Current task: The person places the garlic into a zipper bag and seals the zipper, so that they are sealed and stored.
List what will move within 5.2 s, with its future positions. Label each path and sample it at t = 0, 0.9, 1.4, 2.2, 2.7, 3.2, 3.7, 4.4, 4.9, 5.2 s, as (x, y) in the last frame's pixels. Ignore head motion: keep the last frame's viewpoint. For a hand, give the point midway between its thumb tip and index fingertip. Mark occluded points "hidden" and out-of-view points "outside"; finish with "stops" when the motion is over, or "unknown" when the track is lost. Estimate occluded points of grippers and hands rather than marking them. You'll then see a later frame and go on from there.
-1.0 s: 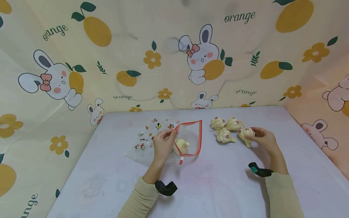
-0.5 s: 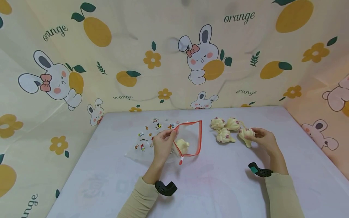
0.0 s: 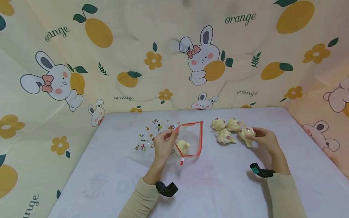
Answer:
white garlic bulb with purple marks: (247, 134) (248, 131) (243, 129) (236, 129) (232, 130) (227, 132) (222, 135) (217, 138) (213, 140) (210, 142)
right hand: (251, 132) (252, 128) (248, 127) (240, 127) (236, 128) (231, 130) (226, 133) (221, 136) (216, 138) (214, 140)

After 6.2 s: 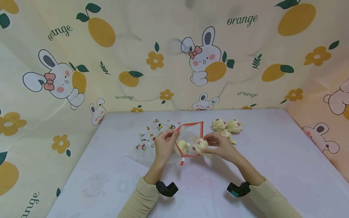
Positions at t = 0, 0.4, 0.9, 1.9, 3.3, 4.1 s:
clear zipper bag with red trim and cartoon prints: (167, 142) (167, 141) (167, 141) (168, 141) (163, 136) (163, 136)
white garlic bulb with purple marks: (201, 146) (197, 147) (194, 148) (189, 147) (180, 139) (181, 140)
left hand: (181, 131) (181, 131) (181, 131) (180, 130) (168, 121) (170, 122)
right hand: (205, 145) (202, 147) (199, 147) (200, 150) (226, 131) (231, 129)

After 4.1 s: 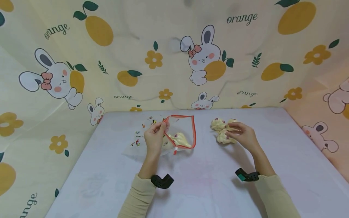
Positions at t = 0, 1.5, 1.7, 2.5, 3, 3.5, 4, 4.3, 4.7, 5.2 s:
white garlic bulb with purple marks: (224, 137) (223, 136) (224, 136) (224, 135) (221, 134) (215, 133) (211, 133) (208, 134) (204, 135) (198, 137)
right hand: (230, 129) (228, 133) (228, 133) (228, 133) (226, 132) (221, 132) (216, 131) (213, 132) (209, 133) (203, 136)

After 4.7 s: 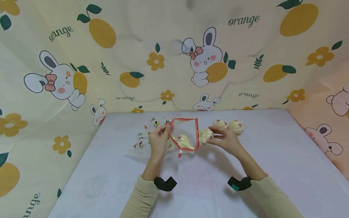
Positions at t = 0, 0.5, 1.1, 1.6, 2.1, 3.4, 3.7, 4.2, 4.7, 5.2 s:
white garlic bulb with purple marks: (206, 136) (200, 138) (195, 140) (192, 141) (189, 142) (185, 143) stops
right hand: (211, 135) (205, 138) (200, 139) (197, 140) (197, 143) (194, 148) (198, 145) (203, 141) (207, 138) (211, 134)

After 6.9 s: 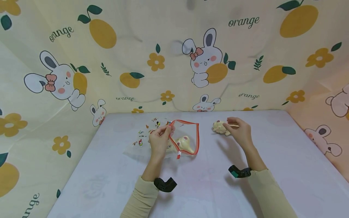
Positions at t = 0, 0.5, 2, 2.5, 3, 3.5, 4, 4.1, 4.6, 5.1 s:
right hand: (228, 121) (232, 121) (240, 122) (241, 123) (241, 124) (241, 125) (240, 126) (241, 126) (242, 125) (242, 123)

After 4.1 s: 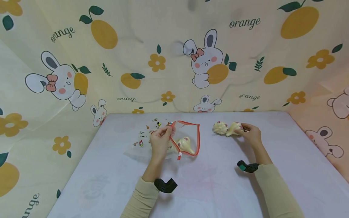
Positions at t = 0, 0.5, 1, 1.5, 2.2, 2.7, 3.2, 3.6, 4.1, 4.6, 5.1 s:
white garlic bulb with purple marks: (236, 128) (237, 127) (237, 124) (235, 122) (230, 121) (226, 121) (222, 122) (217, 125) (211, 126) (206, 128) (203, 129)
right hand: (241, 127) (242, 126) (243, 124) (241, 122) (237, 121) (232, 121) (228, 122) (223, 124) (219, 125) (213, 128) (210, 130)

